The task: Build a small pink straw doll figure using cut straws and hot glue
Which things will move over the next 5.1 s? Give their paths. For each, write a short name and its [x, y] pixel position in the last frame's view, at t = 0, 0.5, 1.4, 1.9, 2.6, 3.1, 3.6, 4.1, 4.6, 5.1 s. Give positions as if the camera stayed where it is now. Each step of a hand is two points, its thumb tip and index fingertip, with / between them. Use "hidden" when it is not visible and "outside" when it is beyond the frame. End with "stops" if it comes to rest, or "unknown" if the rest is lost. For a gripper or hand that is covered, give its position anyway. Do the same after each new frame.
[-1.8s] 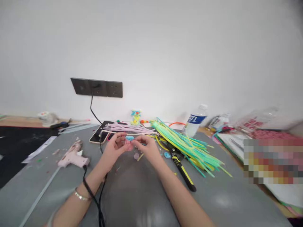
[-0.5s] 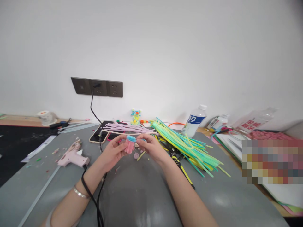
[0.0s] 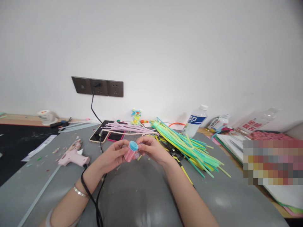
small pink craft doll with blue cap: [131, 151] [132, 161] [133, 156] [134, 157] [132, 153] [129, 145] [129, 143] [131, 141] [132, 142] [157, 143]
left hand: [130, 148]/[130, 148] [132, 157]/[134, 157] [136, 153]/[135, 159] [136, 156]/[136, 159] [134, 149]/[135, 152] [131, 142]/[132, 141] [129, 141]/[130, 138] [129, 142]/[129, 136] [131, 143]/[130, 134] [131, 144]/[134, 151]
right hand: [137, 147]/[136, 147] [137, 153]/[136, 151] [135, 142]/[135, 148] [134, 149]/[134, 150] [135, 145]/[134, 148] [133, 144]/[132, 148] [134, 141]/[138, 141] [133, 139]/[131, 140] [134, 139]/[131, 140] [155, 135]/[144, 141]

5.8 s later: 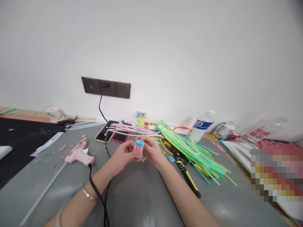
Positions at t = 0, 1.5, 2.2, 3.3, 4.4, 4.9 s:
small pink craft doll with blue cap: [139, 149] [134, 143] [135, 149] [135, 145] [136, 163] [134, 152]
left hand: [143, 151]/[137, 152] [135, 142]/[134, 148] [138, 142]/[141, 152] [134, 139]/[132, 152] [141, 161]/[133, 170] [140, 150]/[130, 160]
right hand: [141, 143]/[140, 143] [144, 139]/[143, 137] [140, 142]/[142, 145] [142, 143]/[141, 146] [138, 154]/[140, 154] [139, 148]/[137, 150]

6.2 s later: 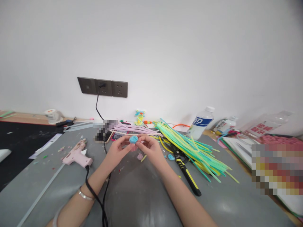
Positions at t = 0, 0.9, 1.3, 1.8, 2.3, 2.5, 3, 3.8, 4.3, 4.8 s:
pink hot glue gun: [77, 156] [77, 156] [77, 156] [77, 156] [77, 156] [77, 156] [77, 156] [117, 111] [165, 143] [160, 150]
left hand: [135, 144]/[135, 141] [134, 141]/[135, 140] [134, 142]/[136, 141] [135, 143]/[135, 141] [135, 144]/[134, 138] [133, 142]/[132, 137] [135, 144]/[133, 139] [133, 141]/[132, 139] [128, 143]/[128, 137] [128, 148]/[129, 140]
right hand: [136, 143]/[137, 144] [136, 143]/[136, 145] [136, 143]/[136, 147] [136, 144]/[136, 146] [136, 144]/[137, 144] [144, 136]/[142, 140] [71, 173]/[78, 159] [117, 117]/[113, 127] [167, 144]/[156, 153] [162, 155]/[151, 163]

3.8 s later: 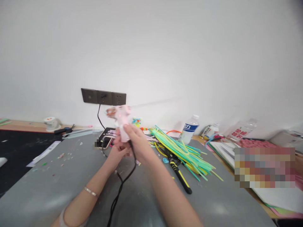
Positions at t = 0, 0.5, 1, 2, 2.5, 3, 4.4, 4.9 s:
pink hot glue gun: [122, 119] [160, 146] [156, 152] [155, 153] [156, 153] hidden [159, 152] [157, 153]
left hand: [132, 145]/[131, 144] [129, 147]/[128, 141] [129, 150]/[129, 144] [130, 151]/[130, 145] [129, 151]/[130, 143] [129, 145]/[129, 141] [133, 147]/[134, 145] [132, 146]/[133, 144]
right hand: [122, 124]/[117, 132] [161, 147]/[153, 155] [158, 156]/[149, 164] stops

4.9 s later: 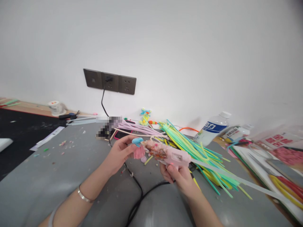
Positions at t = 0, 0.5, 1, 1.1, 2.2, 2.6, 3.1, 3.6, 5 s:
small pink craft doll with blue cap: [138, 148] [137, 146] [136, 144] [137, 144] [136, 143] [136, 144] [133, 140] stops
pink hot glue gun: [171, 158] [169, 158] [181, 152] [184, 151] [180, 101] [199, 98] [237, 113] [188, 132] [184, 131]
left hand: [138, 145]/[139, 141] [136, 143]/[138, 139] [135, 142]/[136, 138] [136, 142]/[137, 139] [136, 140]/[138, 139] [136, 141]/[137, 139] [133, 138]/[134, 135] [134, 138]/[135, 135] [137, 140]/[136, 137]
right hand: [169, 165]/[160, 163] [164, 166]/[155, 159] unknown

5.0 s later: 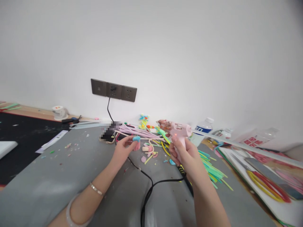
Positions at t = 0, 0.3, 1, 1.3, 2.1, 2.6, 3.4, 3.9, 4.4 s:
small pink craft doll with blue cap: [137, 142] [137, 142] [138, 149] [140, 154] [145, 156] [149, 158] hidden hidden hidden
pink hot glue gun: [177, 133] [186, 137] [164, 107] [128, 107] [131, 110] [84, 144] [93, 154] stops
left hand: [139, 141]/[138, 139] [139, 142]/[138, 140] [139, 149]/[140, 147] [140, 154]/[142, 156] [144, 158]/[147, 156] [146, 161]/[150, 155] [146, 156]/[149, 153] [146, 160]/[150, 156] [145, 163]/[151, 160]
right hand: [172, 135]/[172, 144] [181, 139]/[183, 152] [156, 111]/[150, 117] [121, 112]/[123, 120] [125, 115]/[128, 125] [88, 157]/[94, 144] [119, 155]/[115, 154] [143, 149]/[135, 153] [141, 154]/[133, 158]

